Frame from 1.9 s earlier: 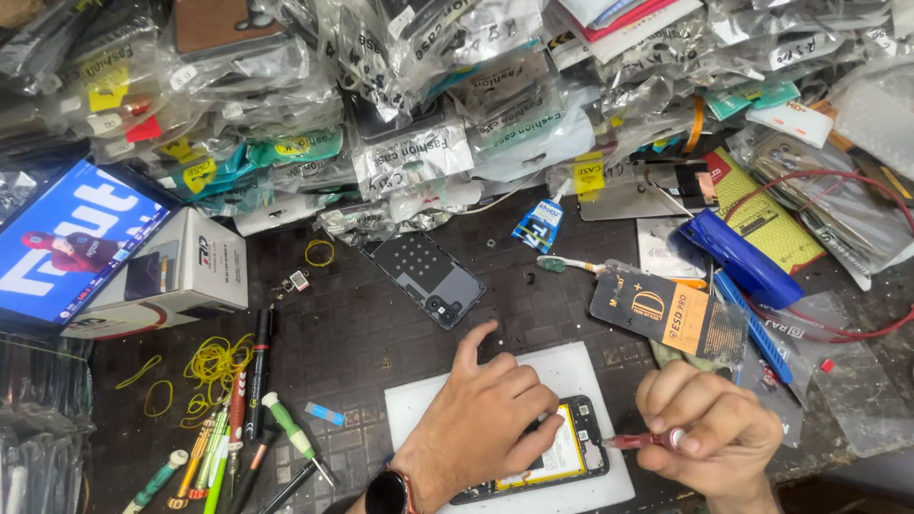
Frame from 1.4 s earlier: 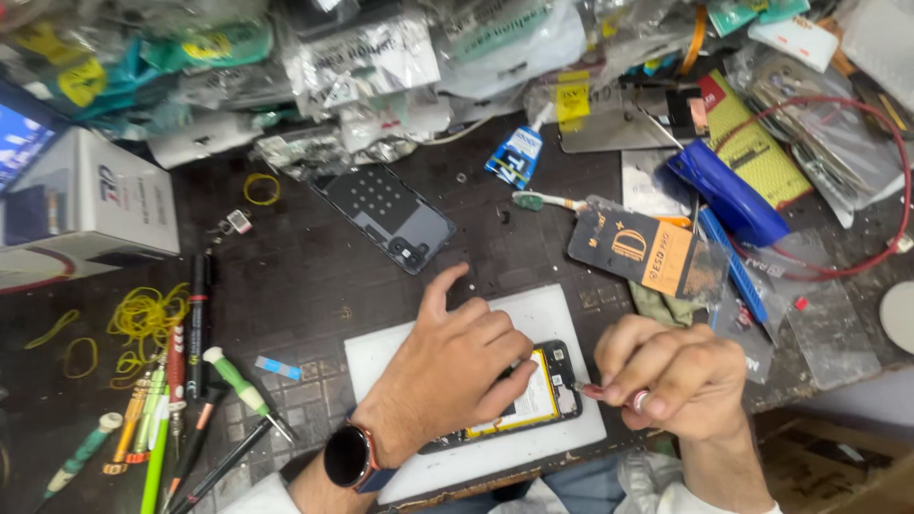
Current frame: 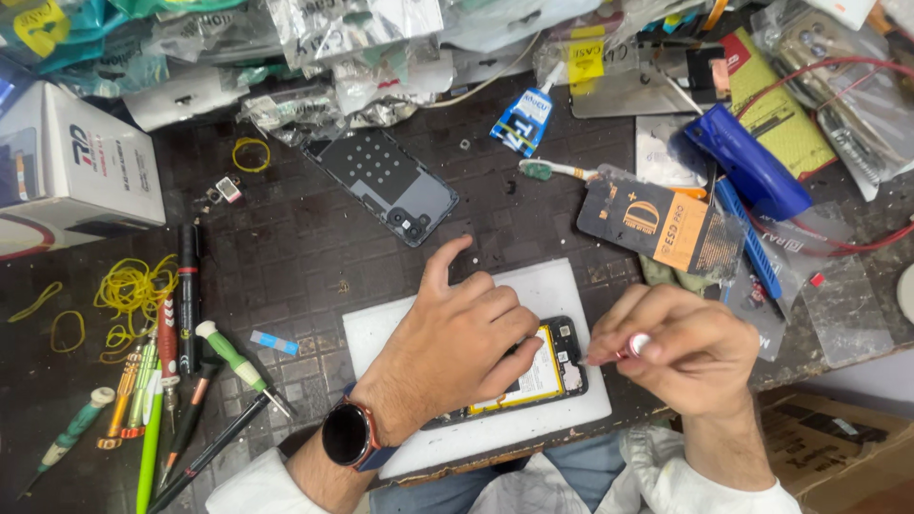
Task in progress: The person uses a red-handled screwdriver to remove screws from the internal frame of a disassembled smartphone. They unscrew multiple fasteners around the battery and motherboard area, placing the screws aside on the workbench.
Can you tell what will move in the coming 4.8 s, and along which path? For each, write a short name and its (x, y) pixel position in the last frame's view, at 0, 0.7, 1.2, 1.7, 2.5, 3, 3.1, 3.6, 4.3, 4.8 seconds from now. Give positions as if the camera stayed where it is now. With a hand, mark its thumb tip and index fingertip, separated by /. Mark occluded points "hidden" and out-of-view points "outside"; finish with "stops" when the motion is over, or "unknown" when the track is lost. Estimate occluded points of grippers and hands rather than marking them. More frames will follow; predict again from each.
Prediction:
red-handled screwdriver: (611, 353) (613, 355) (607, 349) (625, 356) (615, 356) (618, 347) (625, 348) (621, 354) (615, 351) (630, 341)
left hand: (535, 348)/(523, 336) (536, 344)/(520, 336) (539, 359)/(527, 349) (537, 351)/(525, 341) (541, 354)/(528, 348) (544, 358)/(531, 353) (543, 360)/(529, 353) (545, 367)/(539, 356) stops
right hand: (620, 367)/(645, 353) (615, 373)/(646, 351) (606, 356)/(626, 329) (638, 368)/(661, 354) (628, 384)/(664, 359) (626, 352)/(663, 332) (637, 348)/(669, 334) (619, 371)/(669, 355) (615, 371)/(650, 341) (648, 346)/(679, 321)

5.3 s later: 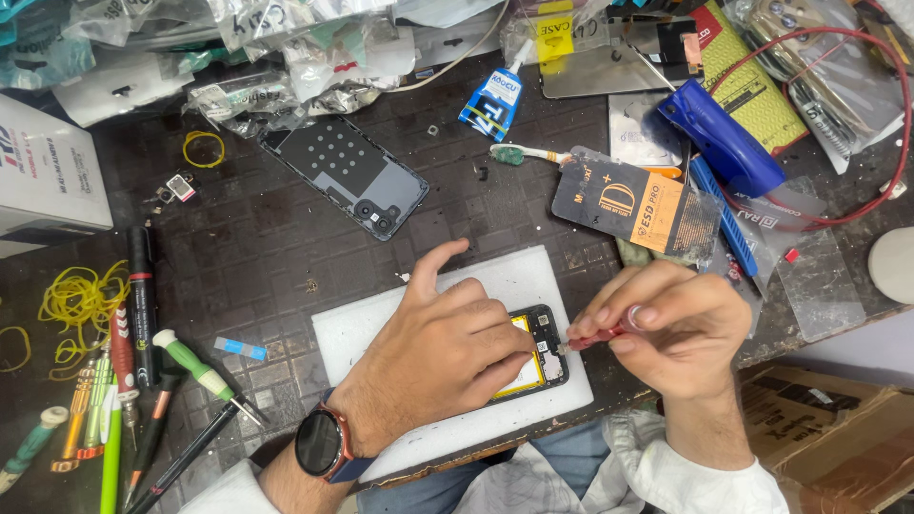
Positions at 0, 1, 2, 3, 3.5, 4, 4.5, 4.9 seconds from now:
red-handled screwdriver: (600, 334) (602, 333) (618, 321) (619, 320) (599, 311) (600, 322) stops
left hand: (524, 362)/(522, 356) (526, 374)/(520, 366) (526, 360)/(520, 356) (515, 349)/(510, 348) (515, 351)/(515, 345) (513, 352)/(508, 353) (516, 357)/(510, 355) (509, 339)/(506, 334)
right hand: (616, 339)/(645, 316) (616, 333)/(641, 311) (652, 320)/(691, 292) (642, 317)/(684, 289) (608, 313)/(648, 286) (600, 338)/(645, 309) (595, 352)/(635, 314) (593, 345)/(650, 311)

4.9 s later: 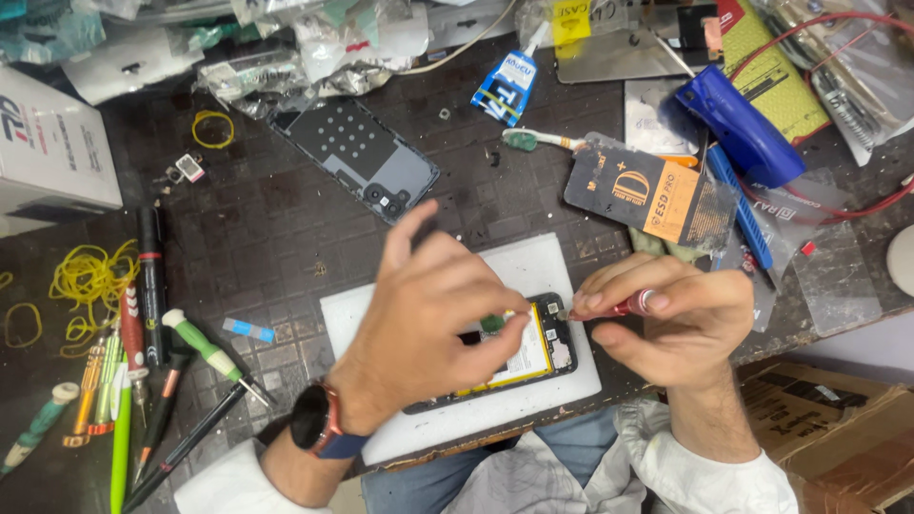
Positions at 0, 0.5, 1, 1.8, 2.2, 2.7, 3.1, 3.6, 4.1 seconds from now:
red-handled screwdriver: (611, 310) (610, 299) (612, 297) (601, 310) (600, 308) (605, 299) (597, 320) (611, 309) (591, 310)
left hand: (517, 322)/(514, 318) (462, 328)/(462, 307) (491, 335)/(493, 318) (514, 346)/(501, 342) (513, 336)/(503, 331) (514, 336)/(501, 329) (515, 323)/(518, 307) (456, 264)/(462, 252) (449, 252)/(455, 244)
right hand: (603, 331)/(664, 297) (601, 300)/(663, 273) (606, 303)/(660, 284) (596, 328)/(645, 296) (598, 318)/(655, 284) (602, 298)/(665, 271) (596, 335)/(646, 309) (594, 318)/(645, 290) (590, 336)/(637, 295)

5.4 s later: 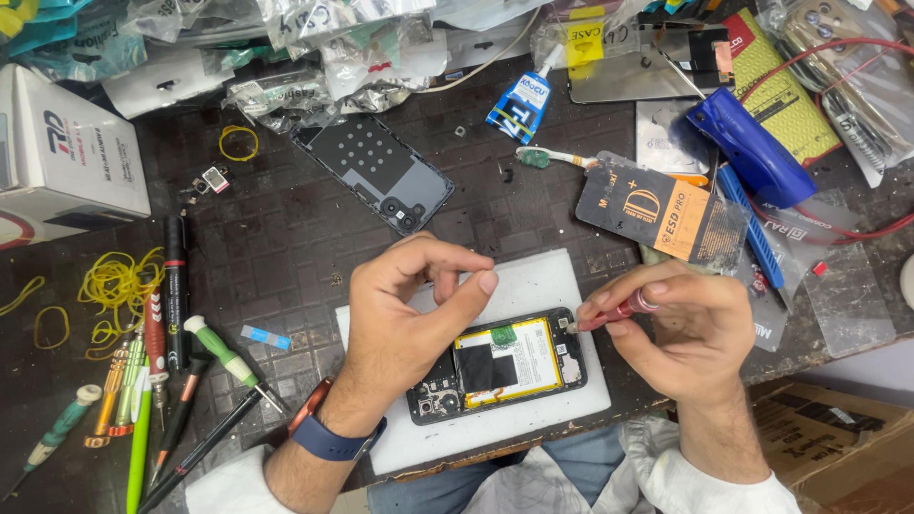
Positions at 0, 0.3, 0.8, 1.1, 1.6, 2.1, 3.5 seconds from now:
red-handled screwdriver: (614, 313) (625, 306) (612, 310) (605, 313) (608, 316) (614, 310) (607, 332)
left hand: (486, 283)/(486, 266) (493, 290)/(491, 273) (293, 244)/(280, 257) outside outside/(4, 248) (202, 221)/(191, 252) (524, 343)/(520, 336)
right hand: (612, 316)/(655, 285) (627, 313)/(679, 274) (622, 314)/(663, 275) (614, 319)/(652, 284) (613, 324)/(641, 292) (621, 314)/(656, 282) (608, 349)/(646, 326)

